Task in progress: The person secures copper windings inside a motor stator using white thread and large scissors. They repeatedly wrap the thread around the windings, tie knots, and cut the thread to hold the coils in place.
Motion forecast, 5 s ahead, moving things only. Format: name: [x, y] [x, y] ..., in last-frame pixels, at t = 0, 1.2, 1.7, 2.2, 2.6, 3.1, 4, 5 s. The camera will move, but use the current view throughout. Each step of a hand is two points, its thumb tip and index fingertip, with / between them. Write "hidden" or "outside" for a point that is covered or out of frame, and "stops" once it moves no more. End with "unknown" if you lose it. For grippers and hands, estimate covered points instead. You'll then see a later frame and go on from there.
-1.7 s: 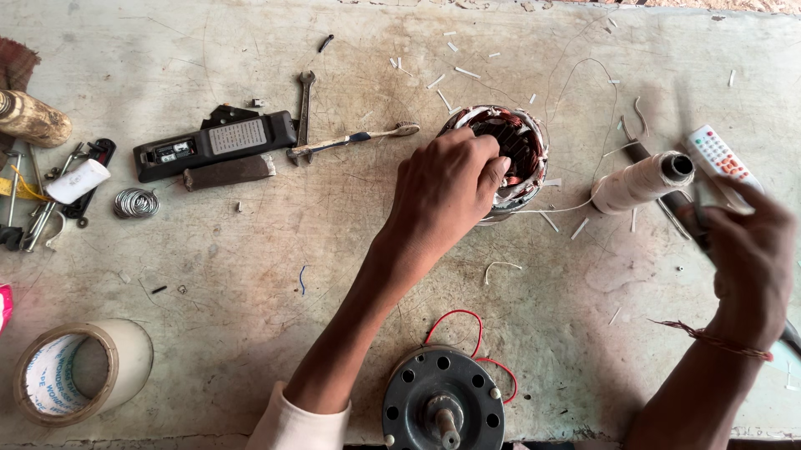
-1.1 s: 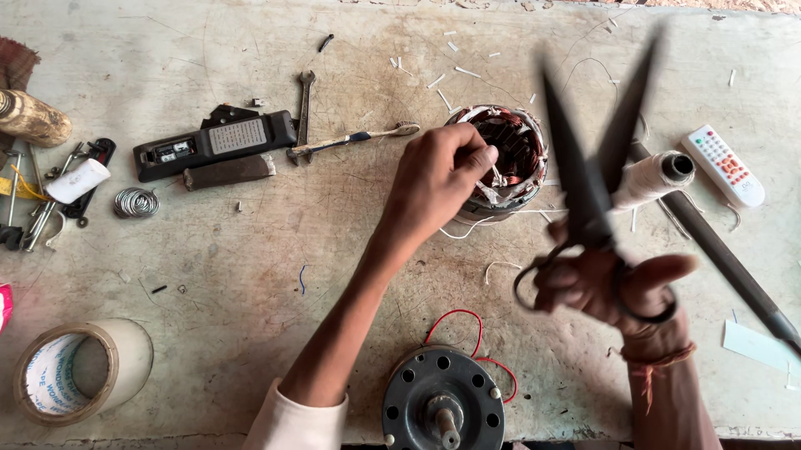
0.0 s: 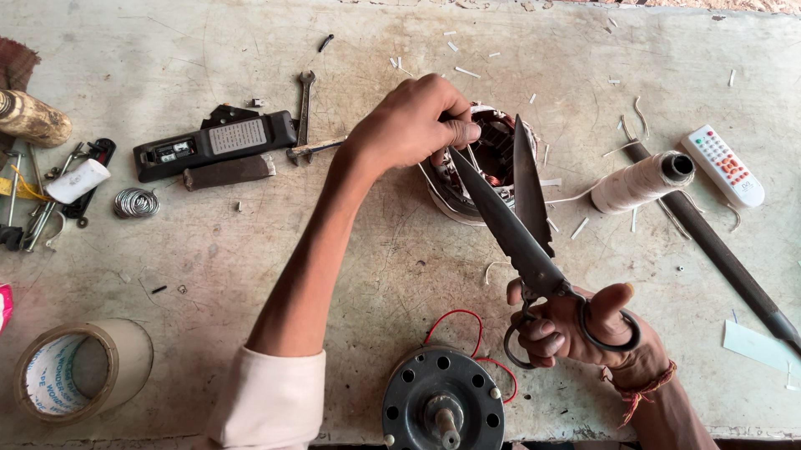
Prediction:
large metal scissors: [538, 262] [498, 226] [498, 224] [494, 223] [502, 233] [505, 233] [505, 236] [500, 233]
length of white thread: [457, 162] [464, 167] [466, 166] [464, 167] [470, 176] [475, 173] [491, 183] [476, 176]
left hand: [473, 134]/[457, 144] [455, 163]/[449, 180] [458, 162]/[452, 184] [456, 165]/[449, 188] [455, 171]/[449, 189] [462, 173]/[457, 181] [487, 171]/[483, 185] [462, 158]/[470, 179]
right hand: [629, 282]/[517, 304] [584, 228]/[462, 243] [574, 222]/[465, 243] [572, 224]/[456, 240] [588, 242]/[463, 252] [591, 245]/[466, 255] [583, 239]/[513, 283] [584, 240]/[466, 249]

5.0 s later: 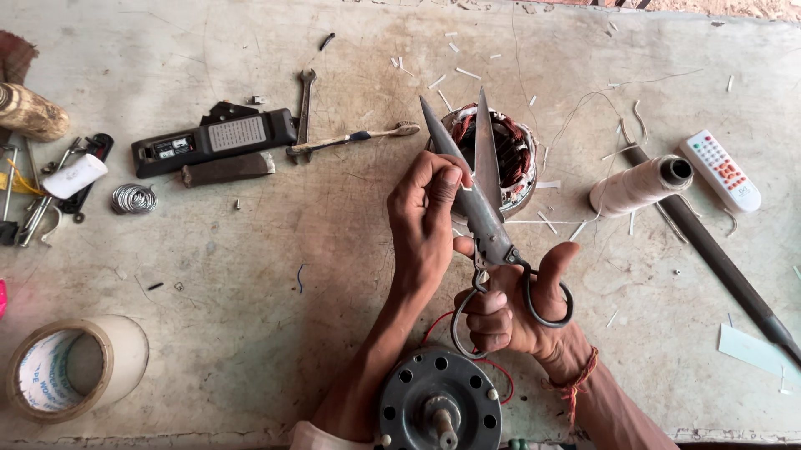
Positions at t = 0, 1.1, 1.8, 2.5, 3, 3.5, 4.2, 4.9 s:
large metal scissors: [492, 238] [495, 234] [724, 160] [751, 178] [683, 179] [668, 170] stops
spool of white thread: [640, 185] [640, 185] [640, 185] [661, 223] [584, 282] [584, 282] [612, 140] [638, 145]
length of white thread: [468, 183] [472, 182] [444, 200] [471, 169] [485, 177] [487, 179] [465, 164] [489, 179]
left hand: [455, 165]/[463, 185] [459, 170]/[466, 191] [419, 106]/[436, 138] [454, 57]/[471, 86] [472, 60]/[489, 87] [485, 65]/[499, 96] [421, 53]/[455, 76] [470, 66]/[491, 87]
right hand: [574, 246]/[459, 253] [583, 239]/[459, 252] [676, 196]/[683, 161] [729, 188]/[722, 182] [676, 216]/[703, 191] [587, 260]/[598, 223] [623, 138]/[585, 159] [658, 135]/[588, 156]

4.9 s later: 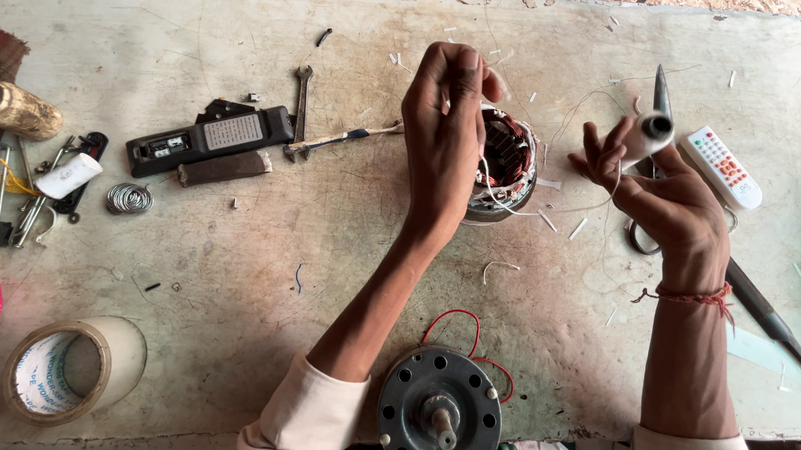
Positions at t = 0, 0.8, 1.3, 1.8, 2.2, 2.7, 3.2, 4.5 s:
length of white thread: [487, 175] [505, 185] [501, 181] [501, 181] [500, 172] [558, 164] [570, 200] [577, 170]
left hand: [468, 61]/[489, 82] [566, 44]/[562, 61] [544, 52]/[521, 92] [548, 63]/[542, 102] [542, 60]/[530, 103] [532, 165]/[494, 163] [522, 171]/[517, 152] [521, 154]/[544, 150]
right hand: [657, 130]/[587, 151] [594, 69]/[587, 46] [620, 67]/[607, 71] [554, 89]/[557, 66] [553, 77]/[552, 82] [632, 56]/[631, 48] [557, 136]/[541, 128] [603, 177]/[598, 170]

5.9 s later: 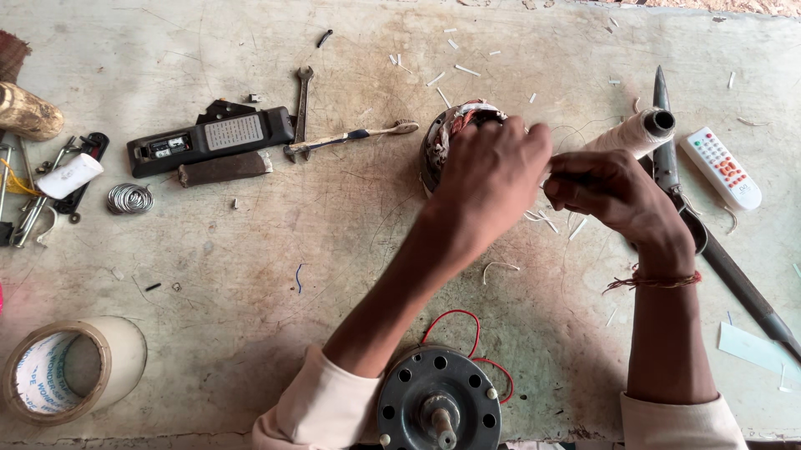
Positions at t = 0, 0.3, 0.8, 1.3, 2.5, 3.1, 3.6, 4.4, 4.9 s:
length of white thread: [546, 179] [528, 212] [531, 206] [533, 216] stops
left hand: [537, 157]/[532, 139] [513, 158]/[510, 155] [520, 158]/[512, 150] [527, 162]/[519, 150] [523, 160]/[515, 140] [526, 163]/[517, 135] [536, 162]/[521, 138] [521, 150]/[517, 150] [498, 150]/[512, 146]
right hand: [554, 197]/[540, 173] [554, 215]/[533, 203] [546, 203]/[528, 173] [542, 201]/[529, 192] [549, 189]/[542, 192] [547, 184]/[540, 175] [545, 188]/[541, 183] [543, 188]/[541, 173] [540, 181]/[549, 171]

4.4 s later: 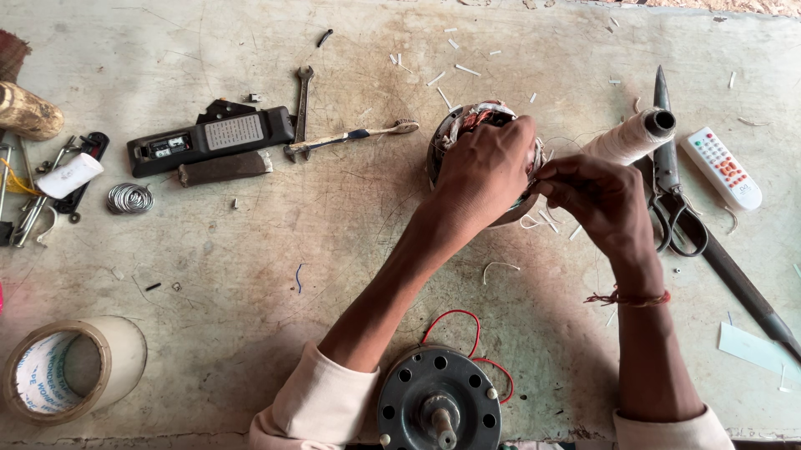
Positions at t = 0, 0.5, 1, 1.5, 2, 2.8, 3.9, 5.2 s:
left hand: [521, 149]/[517, 149] [498, 149]/[512, 145] [508, 161]/[515, 154] [492, 154]/[508, 149] [503, 171]/[513, 164] [508, 167]/[513, 156] [507, 168]/[511, 166] [532, 143]/[530, 161]
right hand: [543, 187]/[542, 173] [541, 180]/[549, 171] [528, 188]/[533, 178] [524, 190]/[530, 183] [524, 190]/[536, 176] [536, 182]/[540, 179] [528, 182]/[535, 179] [555, 240]/[548, 239]

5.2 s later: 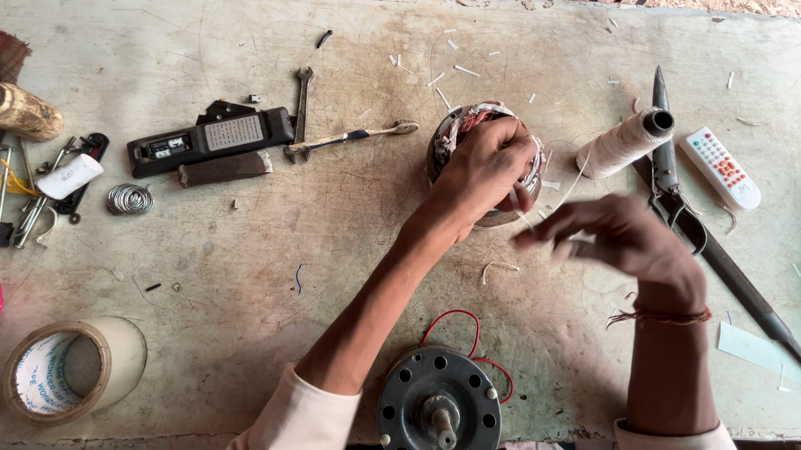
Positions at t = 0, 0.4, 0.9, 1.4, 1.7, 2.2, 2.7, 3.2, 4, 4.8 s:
length of white thread: [528, 220] [557, 148] [534, 166] [536, 175] [546, 164] [539, 176] [536, 176] [528, 190] [534, 161] [529, 168]
left hand: [531, 144]/[529, 162] [546, 154]/[537, 163] [546, 168]/[532, 157] [531, 174]/[519, 177] [529, 147]/[536, 142] [543, 168]/[530, 169] [529, 144]/[511, 139] [513, 141]/[497, 163] [542, 160]/[535, 159] [530, 178]/[528, 187]
right hand: [554, 240]/[547, 240] [548, 157]/[551, 139] [547, 155]/[552, 153] [546, 185]/[550, 175] [542, 168]/[539, 155] [547, 178]/[556, 187] [562, 170]/[546, 170] [558, 168]/[548, 180] [552, 151]/[543, 155] [559, 171]/[555, 157]

